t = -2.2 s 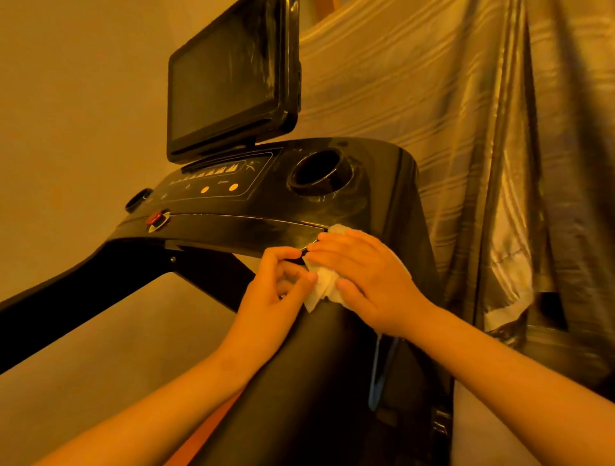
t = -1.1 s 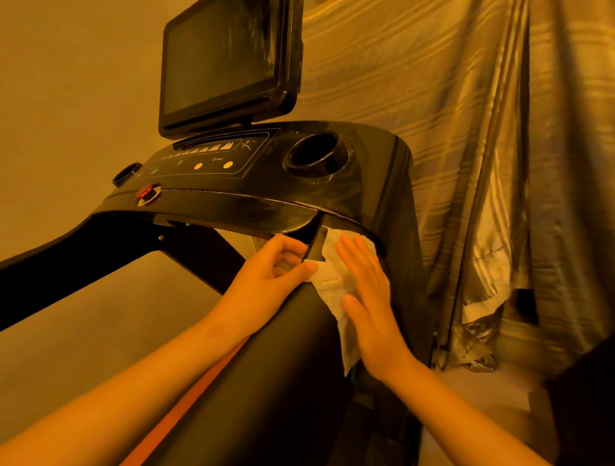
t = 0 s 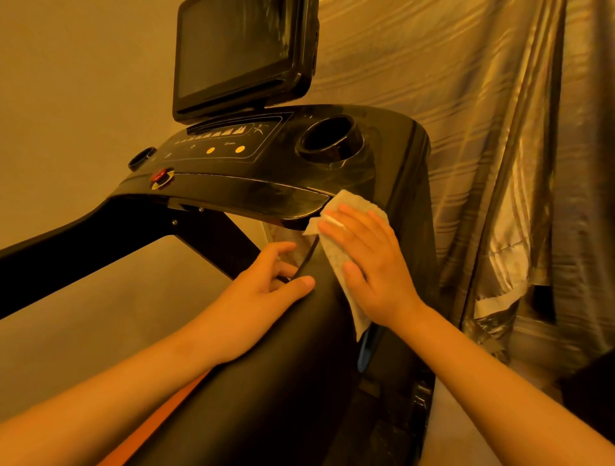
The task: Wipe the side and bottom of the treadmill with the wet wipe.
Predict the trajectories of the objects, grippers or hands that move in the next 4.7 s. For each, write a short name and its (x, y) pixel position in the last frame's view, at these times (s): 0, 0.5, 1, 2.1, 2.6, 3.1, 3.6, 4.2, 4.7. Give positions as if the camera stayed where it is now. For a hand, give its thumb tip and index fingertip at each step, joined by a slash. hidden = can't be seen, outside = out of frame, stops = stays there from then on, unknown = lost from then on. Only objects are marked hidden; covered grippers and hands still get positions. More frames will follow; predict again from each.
white wet wipe: (346, 252) (358, 262) (376, 286) (380, 307) (382, 305) (390, 326) (387, 302) (395, 295) (392, 300)
left hand: (312, 271)/(303, 236) (313, 273)/(312, 250) (314, 278)/(319, 264) (315, 278)/(325, 275) (322, 281)/(325, 278) (315, 279)/(325, 275) (314, 280)/(324, 278) (351, 273)/(349, 250) (353, 278)/(341, 257)
right hand: (342, 250)/(321, 219) (359, 257)/(354, 220) (372, 275)/(397, 242) (368, 293)/(395, 271) (387, 269)/(409, 265) (380, 317)/(374, 309) (361, 296)/(395, 273) (385, 281)/(408, 286) (392, 284)/(385, 298)

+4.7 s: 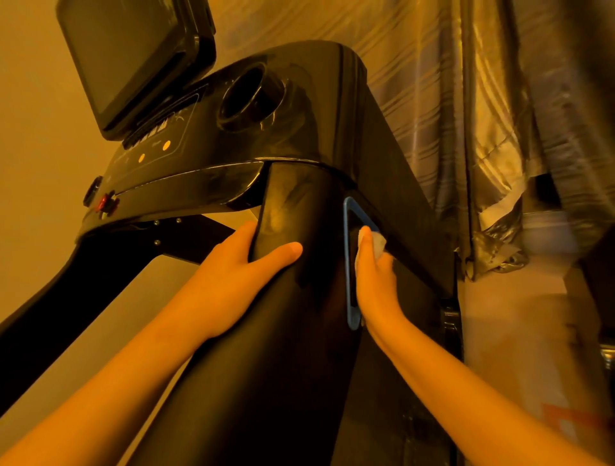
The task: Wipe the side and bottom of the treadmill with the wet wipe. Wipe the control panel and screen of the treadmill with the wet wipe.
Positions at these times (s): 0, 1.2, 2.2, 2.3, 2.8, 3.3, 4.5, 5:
white wet wipe: (375, 246) (347, 325) (323, 315) (309, 298) (242, 244) (261, 234) (192, 361) (206, 349)
left hand: (302, 242)/(295, 223) (285, 276)/(271, 251) (246, 304)/(249, 270) (234, 297)/(244, 265) (235, 299)/(239, 271) (242, 303)/(249, 285) (205, 427)/(212, 364) (190, 448)/(209, 383)
right hand: (366, 230)/(369, 246) (342, 313)/(352, 315) (299, 331)/(337, 287) (280, 319)/(320, 268) (249, 257)/(235, 217) (259, 231)/(244, 221) (147, 465)/(213, 329) (193, 368)/(199, 332)

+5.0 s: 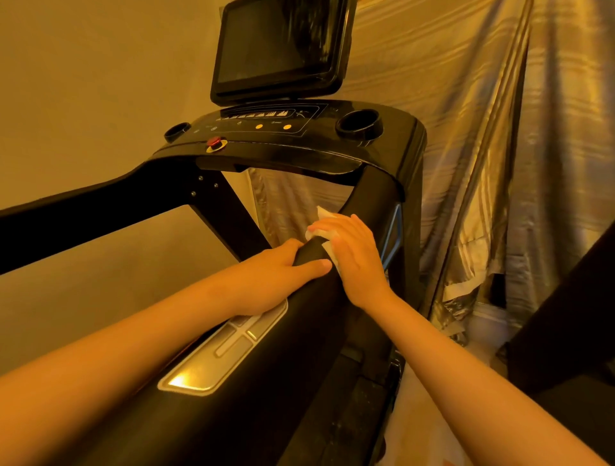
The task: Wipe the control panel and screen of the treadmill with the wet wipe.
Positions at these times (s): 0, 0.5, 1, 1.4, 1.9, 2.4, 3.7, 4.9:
white wet wipe: (325, 233) (331, 223) (313, 255) (309, 266) (324, 260) (316, 275) (346, 305) (344, 328)
left hand: (333, 256)/(318, 251) (334, 263)/(323, 251) (335, 245)/(323, 266) (298, 241)/(305, 250) (307, 243)/(311, 274) (303, 256)/(309, 267) (309, 277)/(312, 279) (309, 271)/(303, 271)
right hand: (332, 230)/(310, 229) (337, 230)/(325, 225) (318, 258)/(299, 242) (304, 254)/(286, 238) (324, 255)/(311, 233) (316, 271)/(304, 239) (341, 295)/(366, 275) (342, 310)/(363, 308)

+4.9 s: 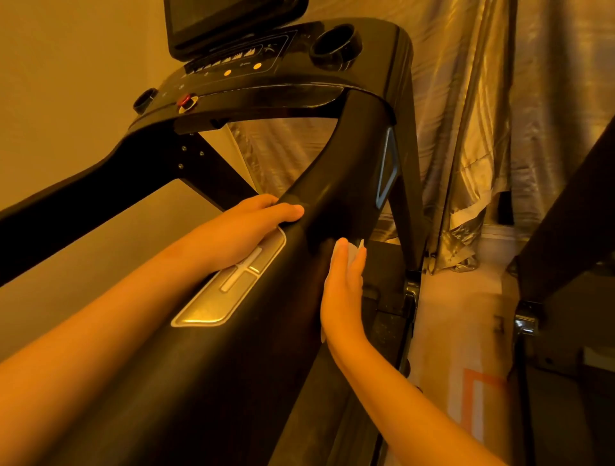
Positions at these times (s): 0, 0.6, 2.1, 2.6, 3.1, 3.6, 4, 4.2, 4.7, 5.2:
white wet wipe: (350, 258) (349, 258) (310, 329) (313, 307) (262, 251) (277, 221) (308, 192) (292, 208) (215, 358) (228, 285)
left hand: (303, 204)/(297, 206) (302, 205)/(300, 216) (251, 279)/(254, 242) (245, 288)/(249, 242) (235, 262)/(245, 242) (242, 273)/(253, 250) (239, 278)/(250, 246) (232, 276)/(250, 251) (190, 323)/(231, 307) (150, 379)/(186, 327)
right hand: (344, 239)/(366, 238) (351, 244)/(366, 237) (306, 322)/(333, 305) (311, 292)/(340, 271) (263, 247)/(234, 230) (265, 224)/(255, 210) (300, 201)/(289, 183) (289, 215)/(274, 196) (207, 332)/(184, 285) (220, 298)/(211, 257)

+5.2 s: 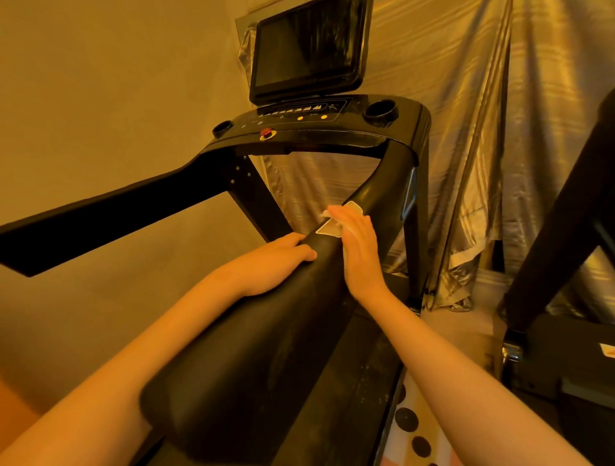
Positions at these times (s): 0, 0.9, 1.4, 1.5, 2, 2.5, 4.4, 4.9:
white wet wipe: (340, 223) (339, 266) (349, 272) (353, 268) (357, 267) (368, 279) hidden hidden
left hand: (318, 247)/(318, 240) (313, 245)/(315, 241) (317, 244)/(316, 241) (317, 245)/(317, 242) (319, 248)/(321, 246) (311, 242)/(315, 245) (312, 264)/(306, 243) (291, 292)/(284, 262)
right hand: (344, 222)/(326, 212) (337, 270)/(350, 241) (343, 275)/(361, 248) (348, 273)/(364, 246) (351, 268)/(367, 244) (363, 274)/(377, 266) unknown

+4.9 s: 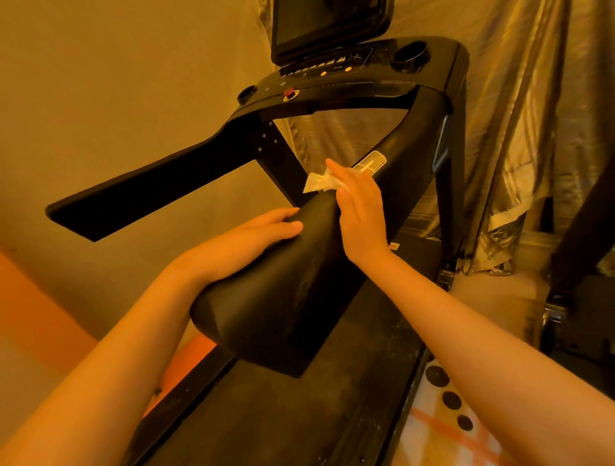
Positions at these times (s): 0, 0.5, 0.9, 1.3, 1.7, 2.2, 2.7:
white wet wipe: hidden (318, 205) (279, 247) (286, 230) (279, 248) (277, 251) (230, 282)
left hand: (313, 229)/(307, 208) (275, 264)/(292, 248) (247, 247)/(263, 267) (233, 263)/(253, 255) (223, 271)/(253, 259) (214, 268)/(249, 254) (199, 280)/(218, 290)

